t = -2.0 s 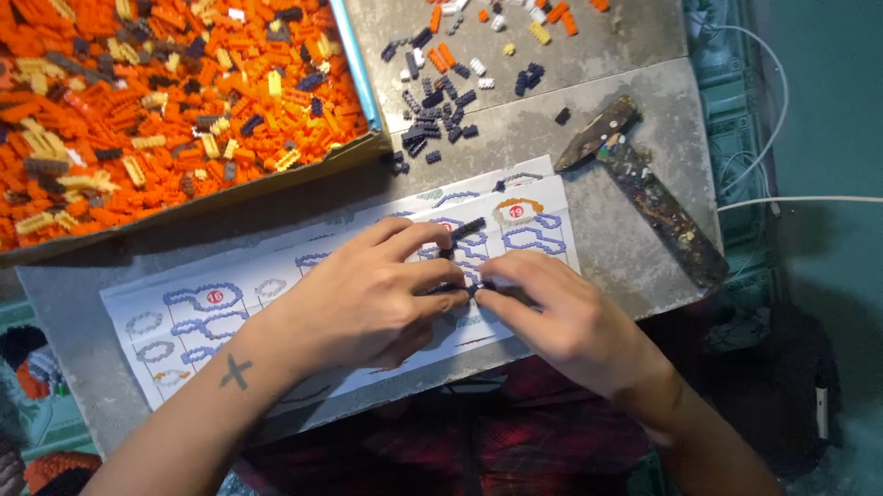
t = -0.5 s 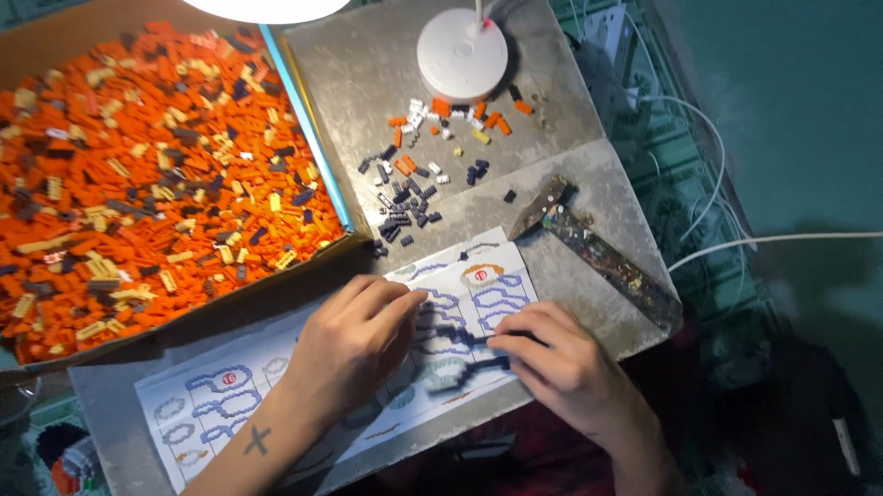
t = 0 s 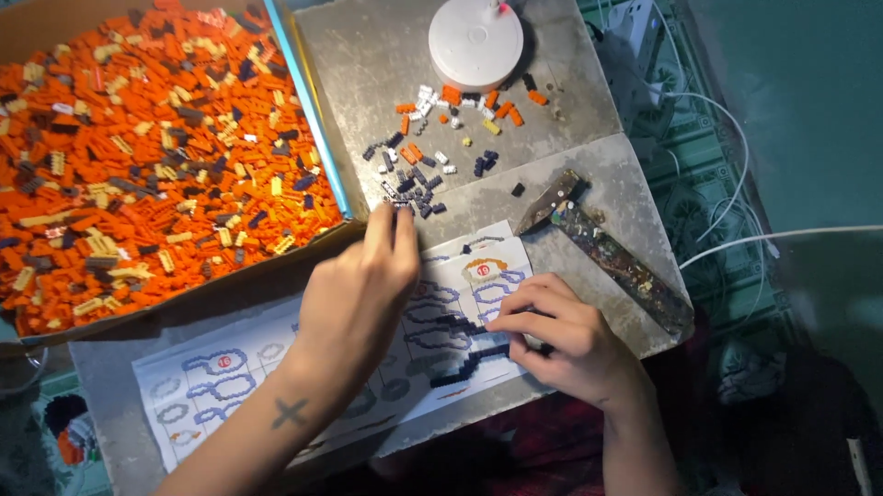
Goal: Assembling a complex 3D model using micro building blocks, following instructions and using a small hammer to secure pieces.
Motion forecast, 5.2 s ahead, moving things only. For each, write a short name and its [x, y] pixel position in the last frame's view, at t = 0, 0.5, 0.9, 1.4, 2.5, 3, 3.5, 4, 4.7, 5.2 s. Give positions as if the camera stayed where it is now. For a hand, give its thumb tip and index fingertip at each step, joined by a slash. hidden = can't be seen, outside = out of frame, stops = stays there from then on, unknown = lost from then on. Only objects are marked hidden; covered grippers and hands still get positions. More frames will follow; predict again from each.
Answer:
dark blue curved block assembly: [486, 343] [523, 354] [498, 365] [506, 366] [482, 366] [481, 363] [476, 368] [542, 383] [503, 354] [488, 349]
tiny dark blue brick: [466, 248] [466, 248] [466, 248] [466, 248] [466, 248] [466, 248] [466, 248] [458, 282] [445, 331] [434, 327]
left hand: [379, 256]/[389, 202] [390, 225]/[391, 219] [440, 352]/[441, 335] [447, 347]/[449, 325] [435, 354]/[437, 342] [434, 354]/[433, 347] [434, 345]/[436, 331] [455, 255]/[457, 245] [429, 343]/[434, 327] [420, 343]/[425, 331]
right hand: [514, 346]/[494, 329] [553, 354]/[532, 337] [523, 368]/[504, 350] [526, 371]/[524, 357] [471, 355]/[463, 338] [467, 356]/[461, 340] [465, 354]/[456, 334] [553, 386]/[552, 368] [462, 341]/[452, 319] [457, 338]/[449, 324]

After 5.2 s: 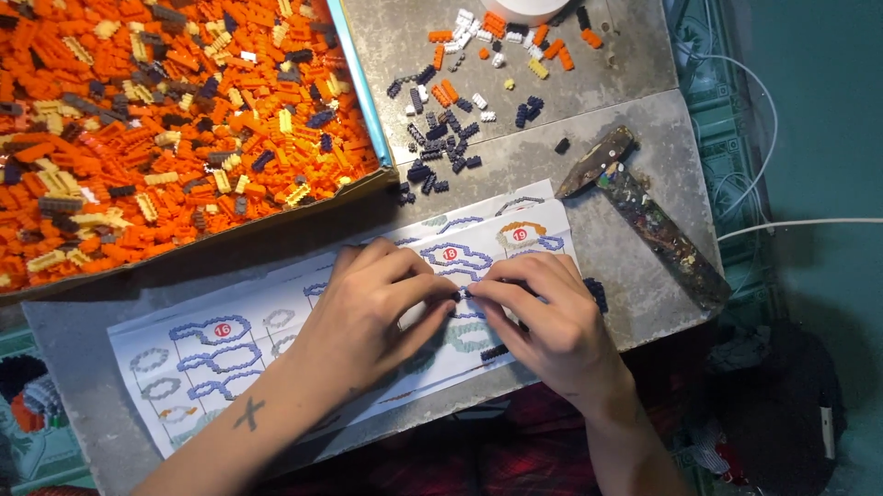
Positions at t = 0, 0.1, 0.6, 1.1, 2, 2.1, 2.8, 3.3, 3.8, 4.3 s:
dark blue curved block assembly: [517, 320] [516, 320] [512, 321] [515, 316] [538, 345] [544, 346] [589, 331] [522, 335] [521, 338] [528, 333]
left hand: [441, 311]/[447, 298] [442, 311]/[447, 297] [446, 311]/[449, 298] [444, 315]/[446, 299] [397, 196]/[401, 180] [394, 195]/[403, 187] [460, 308]/[466, 292] [465, 312]/[467, 298] [461, 309]/[468, 295] [457, 305]/[467, 292]
right hand: [481, 306]/[476, 291] [480, 307]/[474, 292] [479, 307]/[470, 292] [475, 312]/[465, 297] [525, 299]/[529, 277] [532, 304]/[534, 279] [567, 304]/[567, 280] [506, 320]/[498, 297] [504, 321]/[495, 297] [526, 315]/[516, 288]

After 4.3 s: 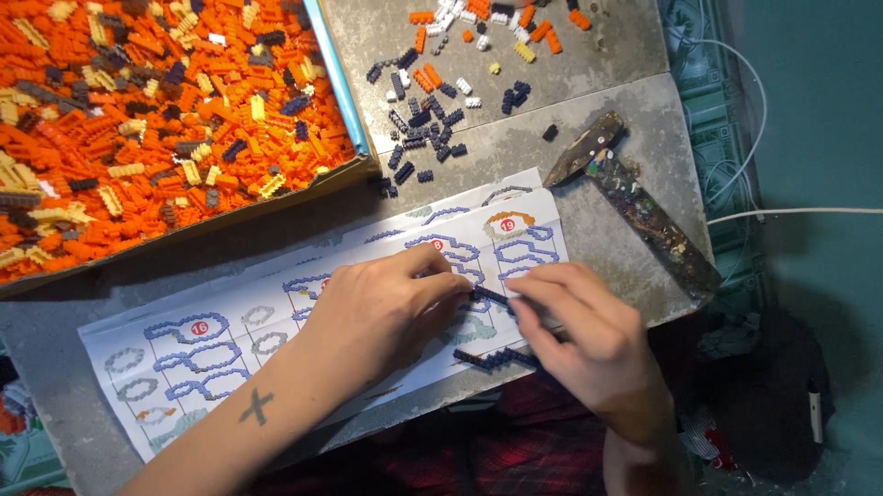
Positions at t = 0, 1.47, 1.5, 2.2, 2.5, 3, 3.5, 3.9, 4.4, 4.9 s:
dark blue curved block assembly: [521, 331] [565, 264] [564, 264] [533, 275] [529, 273] [530, 280] [517, 306] [504, 324] stops
left hand: [448, 302]/[458, 289] [438, 272]/[444, 254] [435, 269]/[439, 253] [439, 283]/[442, 258] [387, 215]/[377, 196] [373, 195]/[382, 171] [446, 282]/[448, 267] stops
right hand: [519, 312]/[509, 284] [582, 272]/[579, 244] [583, 270]/[581, 243] [512, 251]/[506, 221] [509, 252]/[500, 225] [509, 257]/[500, 231] [493, 286]/[485, 261] [489, 293]/[479, 262] [483, 291]/[473, 263] [482, 293]/[472, 266]

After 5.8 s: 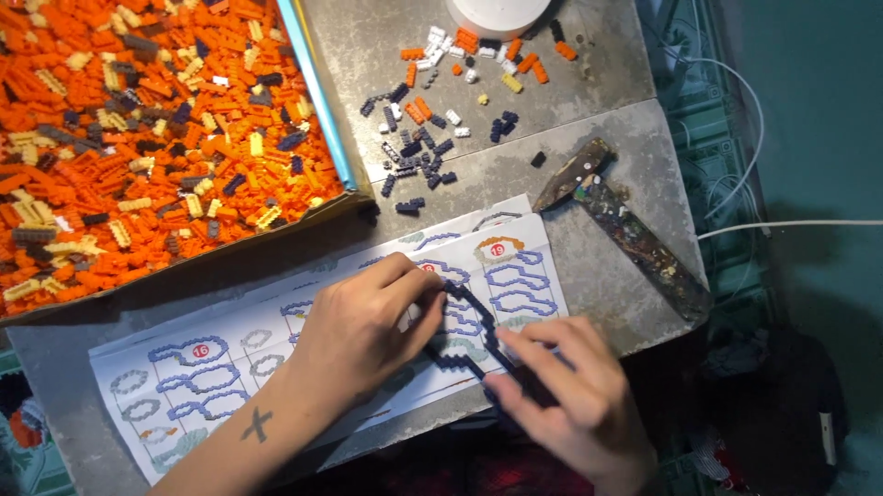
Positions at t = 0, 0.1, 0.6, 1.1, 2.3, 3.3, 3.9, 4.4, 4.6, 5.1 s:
dark blue curved block assembly: [494, 351] [491, 348] [511, 330] [544, 284] [543, 286] [538, 297] [536, 301] [530, 298] [529, 298] [509, 311]
left hand: [433, 301]/[434, 289] [433, 301]/[434, 286] [439, 301]/[435, 295] [439, 293]/[436, 278] [434, 190]/[433, 177] [457, 266]/[465, 254] [427, 291]/[462, 267] [434, 286]/[446, 271] stops
right hand: [493, 378]/[499, 335] [476, 405]/[484, 342] [527, 373]/[520, 323] [561, 323]/[549, 279] [531, 261]/[516, 238] [520, 274]/[508, 251] [513, 293]/[495, 271] [516, 288]/[493, 265] [510, 285]/[492, 263] [484, 300]/[467, 281]

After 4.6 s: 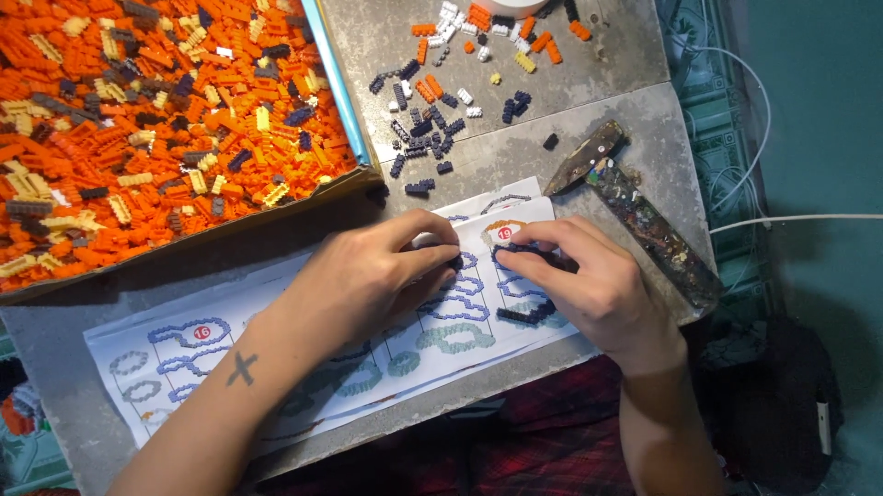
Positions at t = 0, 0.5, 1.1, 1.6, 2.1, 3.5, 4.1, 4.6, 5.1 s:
dark blue curved block assembly: [538, 289] [518, 302] [509, 301] [509, 303] [509, 302] [545, 294] [549, 291] stops
left hand: [443, 273]/[454, 260] [444, 273]/[458, 260] [444, 273]/[454, 263] [443, 272]/[454, 264] [444, 271]/[455, 264] [435, 273]/[457, 258] [424, 273]/[452, 251] [417, 239]/[415, 231] [395, 216]/[408, 202]
right hand: [519, 275]/[501, 253] [491, 290]/[475, 271] [488, 288]/[472, 269] [496, 290]/[472, 271] [483, 290]/[468, 267] [542, 278]/[521, 248] [540, 272]/[525, 238] [532, 253]/[519, 245] [535, 254]/[513, 240]

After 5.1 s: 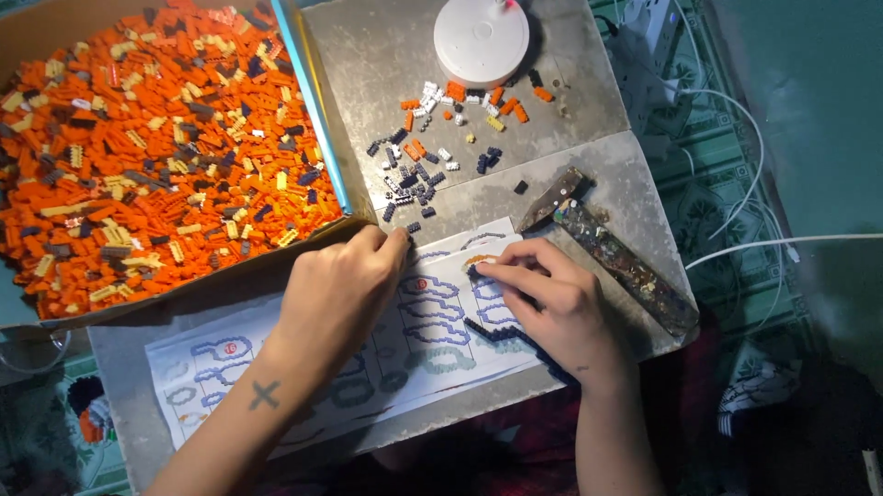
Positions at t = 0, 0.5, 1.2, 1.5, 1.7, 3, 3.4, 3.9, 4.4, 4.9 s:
dark blue curved block assembly: [516, 320] [508, 322] [495, 329] [484, 338] [472, 339] [466, 339] [482, 331] [485, 320] [513, 307] [498, 310]
left hand: [384, 253]/[395, 241] [415, 302]/[426, 293] [403, 290]/[414, 286] [400, 289]/[414, 281] [405, 297]/[417, 289] [412, 302]/[414, 292] [412, 302]/[417, 292] [416, 298]/[418, 286] [402, 296]/[421, 280] [399, 296]/[418, 279]
right hand: [501, 283]/[478, 270] [496, 285]/[466, 277] [486, 287]/[459, 277] [471, 290]/[451, 287] [456, 296]/[438, 291] [458, 319]/[429, 291] [487, 310]/[472, 286] [485, 316]/[472, 287] [528, 304]/[513, 271] [502, 296]/[489, 266]

